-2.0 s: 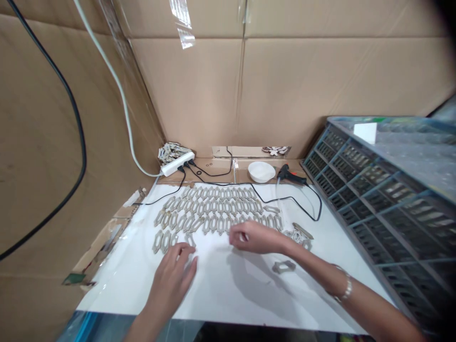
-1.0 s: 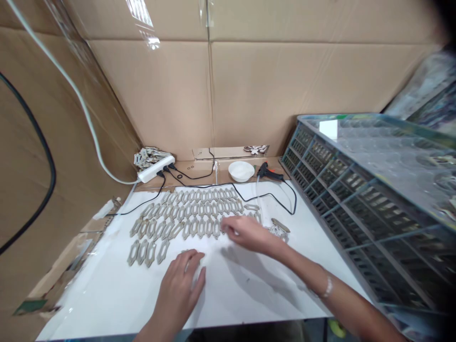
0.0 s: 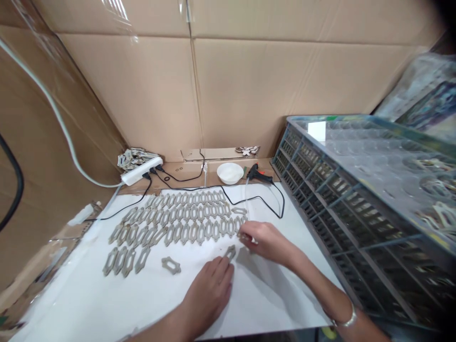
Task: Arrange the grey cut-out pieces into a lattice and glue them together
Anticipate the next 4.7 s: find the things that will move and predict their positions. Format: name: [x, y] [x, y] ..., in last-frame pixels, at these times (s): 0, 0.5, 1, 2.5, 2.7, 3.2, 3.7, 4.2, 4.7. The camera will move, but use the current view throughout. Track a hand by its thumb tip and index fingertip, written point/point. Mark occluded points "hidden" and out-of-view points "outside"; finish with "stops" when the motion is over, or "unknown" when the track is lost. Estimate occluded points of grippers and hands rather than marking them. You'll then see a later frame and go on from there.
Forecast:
grey cut-out piece: [171, 265] [159, 261] [146, 260] stops
grey cut-out piece: [229, 255] [170, 260] [156, 260] stops
grey cut-out piece: [244, 237] [193, 265] [192, 265] [163, 260] stops
grey cut-out piece: hidden [255, 245] [256, 246] [173, 259] stops
grey cut-out piece: hidden [268, 247] hidden [266, 249] [262, 249] [216, 251] [191, 260] [181, 262] [180, 261]
grey cut-out piece: [270, 230] [270, 230] [270, 230] [270, 230] [270, 230] [268, 226] [237, 251] [193, 263] [190, 261]
left hand: [228, 282]/[234, 266] [176, 293]/[179, 270] [174, 292]/[175, 267] [188, 296]/[191, 267] [187, 294]/[191, 266] [213, 292]/[220, 265] [195, 297]/[196, 272] [169, 297]/[175, 277] [161, 294]/[174, 281]
right hand: [243, 237]/[245, 241] [204, 266]/[201, 266] [268, 243]/[258, 240] [263, 237]/[267, 239] [262, 251]/[261, 251] [264, 227]/[263, 226] [239, 251]/[246, 259] [194, 258]/[202, 263] [189, 270]/[192, 269]

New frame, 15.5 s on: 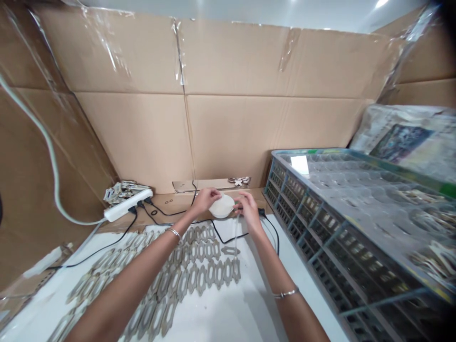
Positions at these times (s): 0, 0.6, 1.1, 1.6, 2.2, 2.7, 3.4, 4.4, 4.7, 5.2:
left hand: [222, 196]/[221, 197] [226, 202]/[222, 200] [223, 202]/[222, 201] [221, 201]/[223, 200] [221, 198]/[219, 198] [230, 204]/[227, 205] [219, 208]/[217, 204] [222, 219]/[221, 209] [218, 245]/[220, 210] [212, 231]/[217, 209]
right hand: [239, 198]/[239, 194] [256, 190]/[258, 186] [261, 188]/[262, 184] [260, 190]/[262, 185] [256, 192]/[258, 187] [231, 195]/[227, 196] [219, 200]/[215, 204] unknown

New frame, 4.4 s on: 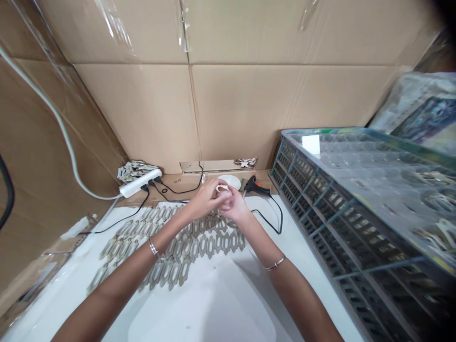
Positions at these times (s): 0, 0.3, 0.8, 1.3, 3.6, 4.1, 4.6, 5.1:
left hand: [229, 195]/[228, 187] [226, 219]/[227, 188] [220, 207]/[224, 187] [220, 195]/[225, 181] [212, 182]/[207, 187] [223, 201]/[222, 199] [230, 206]/[230, 208] [234, 198]/[232, 203]

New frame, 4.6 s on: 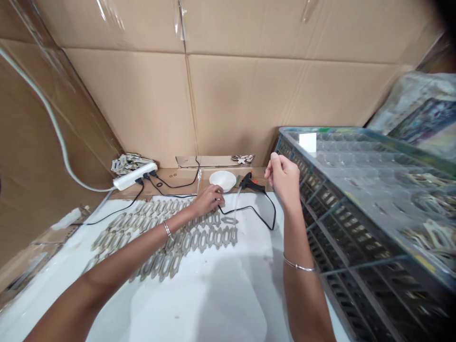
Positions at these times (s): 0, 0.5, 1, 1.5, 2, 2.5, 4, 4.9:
left hand: [224, 202]/[224, 203] [228, 194]/[226, 198] [233, 194]/[236, 186] [241, 186]/[241, 181] [240, 185]/[242, 179] [243, 182]/[240, 179] [240, 185]/[245, 181] [229, 192]/[229, 185]
right hand: [273, 154]/[269, 171] [273, 154]/[269, 171] [274, 154]/[268, 171] [282, 151]/[276, 169] [286, 151]/[278, 169] [286, 151]/[279, 169] [285, 151]/[278, 169] [282, 151]/[276, 169]

